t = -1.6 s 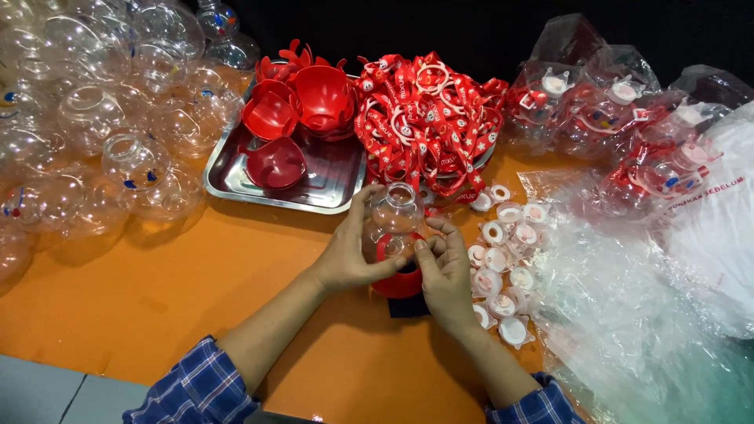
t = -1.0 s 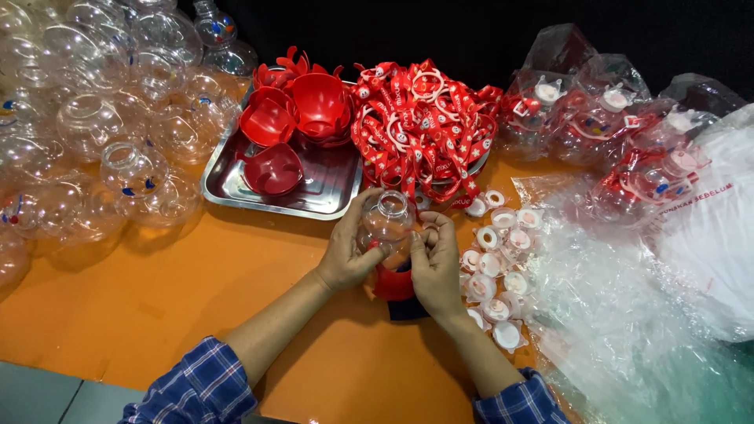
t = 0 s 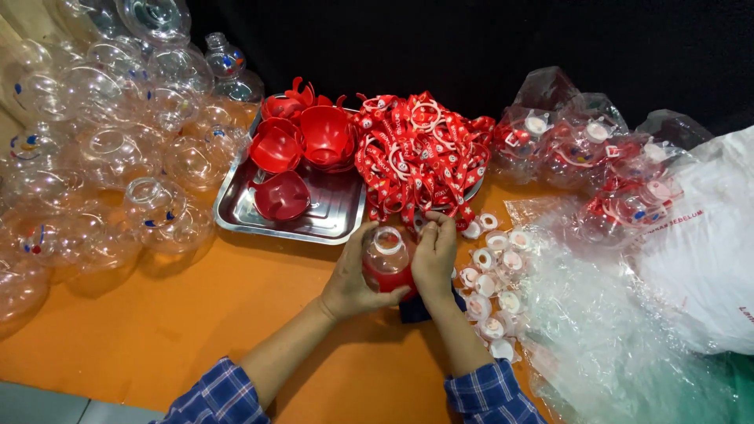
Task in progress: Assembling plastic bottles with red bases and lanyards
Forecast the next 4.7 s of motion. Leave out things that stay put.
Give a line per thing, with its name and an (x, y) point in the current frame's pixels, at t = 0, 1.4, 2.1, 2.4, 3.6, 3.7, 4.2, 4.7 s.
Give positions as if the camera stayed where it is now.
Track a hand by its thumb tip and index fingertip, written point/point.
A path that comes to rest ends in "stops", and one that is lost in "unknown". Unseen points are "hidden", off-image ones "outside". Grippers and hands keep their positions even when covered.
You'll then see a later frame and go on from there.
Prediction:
clear bottle with red base: (388, 260) (391, 249) (392, 255) (396, 254) (401, 242) stops
red lanyard with pink ring: hidden hidden hidden hidden (448, 155) (451, 150) (496, 210) (482, 300)
left hand: (406, 291)/(376, 221) (402, 287)/(374, 222) (407, 284)/(378, 229) (406, 285)/(379, 229) (385, 266)/(370, 216) (381, 265)/(370, 218) (432, 249)/(415, 195) (453, 267)/(464, 272)
right hand: (435, 226)/(427, 217) (413, 250)/(410, 231) (415, 253)/(415, 230) (418, 255)/(416, 234) (440, 144)/(437, 151) (460, 138)/(450, 143) (566, 177)/(552, 173) (561, 258)/(546, 251)

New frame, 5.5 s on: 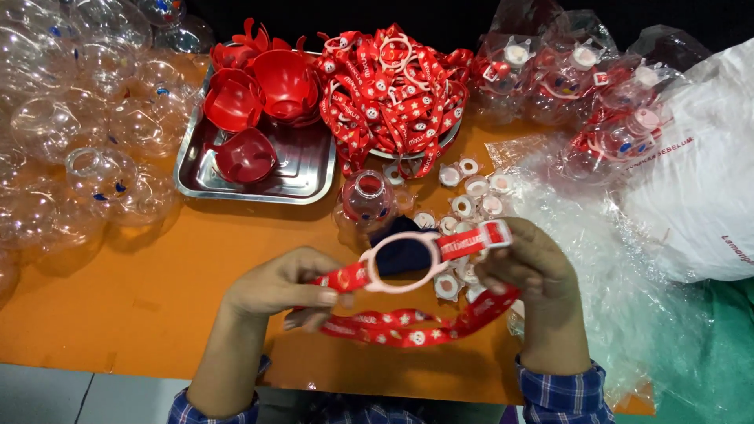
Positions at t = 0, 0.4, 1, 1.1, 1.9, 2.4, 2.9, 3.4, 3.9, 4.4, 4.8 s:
red lanyard with pink ring: (412, 289) (386, 259) (392, 274) (394, 279) (424, 283) (377, 281) (380, 252) (382, 255) (381, 264) (377, 260) (375, 262)
left hand: (337, 297)/(347, 304) (234, 239)/(245, 252) (292, 267)/(288, 260) (291, 273)/(289, 256) (389, 282)/(400, 288) (355, 258)/(379, 256) (354, 172)/(353, 186) (341, 173)/(338, 196) (338, 191)/(330, 210) (320, 185)/(330, 207) (325, 199)/(324, 200)
right hand: (509, 241)/(492, 253) (537, 252)/(526, 270) (487, 260)/(496, 223) (486, 258)/(481, 236) (466, 246)/(468, 242) (384, 263)/(377, 262) (384, 171)/(391, 184) (392, 174)/(391, 194) (395, 194)/(393, 210) (397, 181)/(390, 210) (391, 194)/(393, 209)

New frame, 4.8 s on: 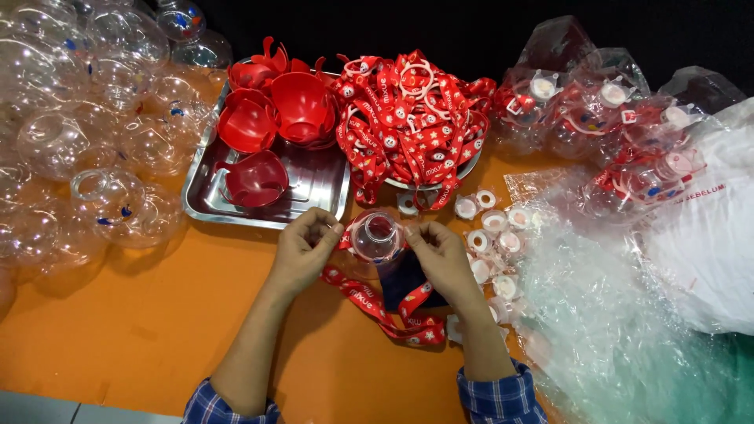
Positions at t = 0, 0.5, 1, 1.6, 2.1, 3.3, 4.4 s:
red lanyard with pink ring: (386, 297) (366, 297) (349, 255) (348, 269) (357, 300) (368, 314) (368, 314)
left hand: (337, 227)/(337, 227) (318, 236)/(319, 224) (241, 217)/(248, 192) (239, 257)/(264, 237) (279, 279)/(268, 249) (381, 264)/(356, 204) (381, 280)/(361, 215)
right hand: (407, 226)/(407, 239) (415, 229)/(418, 238) (437, 229)/(441, 231) (467, 239)/(474, 231) (445, 294)/(448, 281) (478, 299)/(480, 291) (456, 336)/(462, 325)

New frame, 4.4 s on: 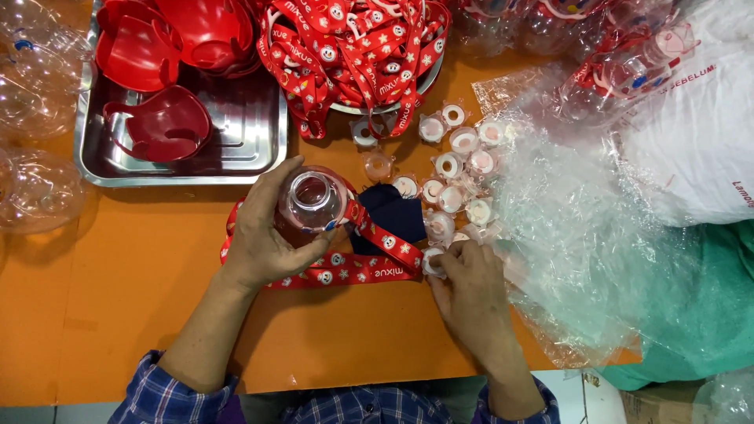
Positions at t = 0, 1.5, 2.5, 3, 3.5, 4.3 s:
clear bottle with red base: (311, 205) (298, 223) (284, 223) (291, 221) (296, 218) (300, 215)
white crown-shaped bottle cap: (434, 263) (392, 218) (301, 205) (320, 198) (323, 196) (299, 203)
left hand: (338, 233)/(300, 161) (339, 249)/(302, 171) (335, 243)/(303, 170) stops
right hand: (432, 276)/(436, 263) (406, 236)/(404, 232) (303, 223)/(287, 173) (290, 256)/(262, 160) (291, 250)/(263, 161) (302, 224)/(286, 160)

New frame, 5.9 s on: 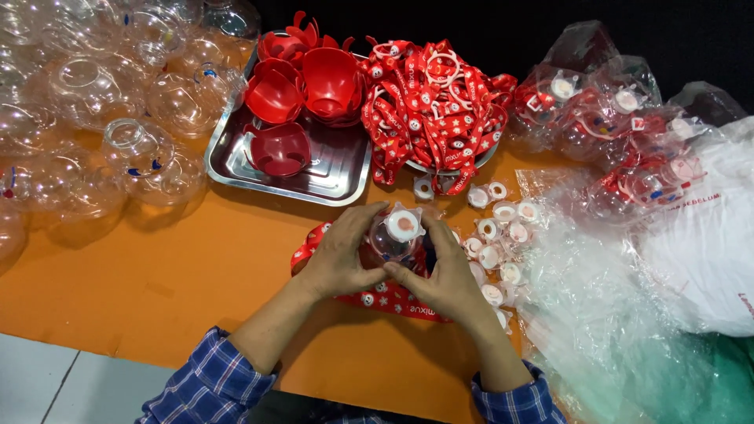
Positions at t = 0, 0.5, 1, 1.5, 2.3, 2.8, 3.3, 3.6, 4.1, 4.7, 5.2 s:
clear bottle with red base: (394, 240) (399, 272) (415, 301) (388, 246) (395, 244) stops
red lanyard with pink ring: (376, 297) (376, 261) (391, 328) (379, 314) (376, 309) (375, 289) (374, 295) stops
white crown-shaped bottle cap: (403, 225) (401, 208) hidden hidden hidden hidden hidden hidden hidden hidden hidden
left hand: (394, 271)/(389, 206) (407, 269)/(384, 215) (410, 344)/(393, 241) (366, 235)/(367, 240) (329, 275)/(337, 226) (298, 265)/(301, 227) (298, 263)/(303, 234) (312, 276)/(319, 250) (335, 282)/(333, 268) (458, 363)/(463, 362) (496, 357)/(502, 355)
right hand: (384, 269)/(410, 215) (390, 342)/(429, 234) (421, 323)/(418, 281) (420, 256)/(403, 277) (446, 279)/(444, 246) (471, 279)/(467, 254) (466, 287)/(466, 266) (456, 290)/(457, 277) (472, 309)/(469, 291) (567, 330)/(605, 313) (576, 346)/(611, 322)

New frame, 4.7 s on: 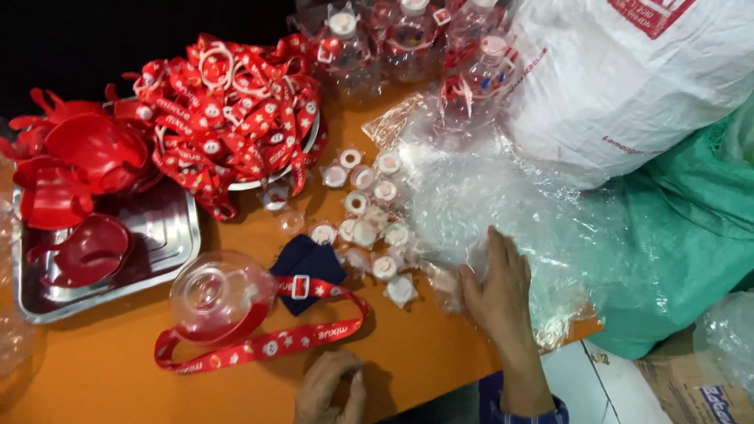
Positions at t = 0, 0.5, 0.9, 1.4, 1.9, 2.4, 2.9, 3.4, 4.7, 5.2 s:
clear plastic bag: (477, 277) (482, 281) (485, 284) (459, 319) (373, 364) (363, 365) (335, 389) (278, 376) (388, 389) (352, 377)
left hand: (357, 372)/(362, 367) (396, 340)/(402, 334) (409, 331)/(414, 327) (412, 341)/(403, 297) (302, 369)/(321, 347) (287, 397)/(289, 369) (245, 406)/(262, 398) (195, 388)/(211, 379) outside/(258, 407) (248, 372)/(261, 347)
right hand: (462, 267)/(490, 230) (473, 280)/(501, 234) (496, 277)/(481, 246) (449, 349)/(417, 326) (467, 282)/(478, 234) (437, 286)/(428, 285) (401, 323)/(406, 278) (326, 295)/(322, 300) (512, 220)/(448, 270) (328, 335)/(288, 355)

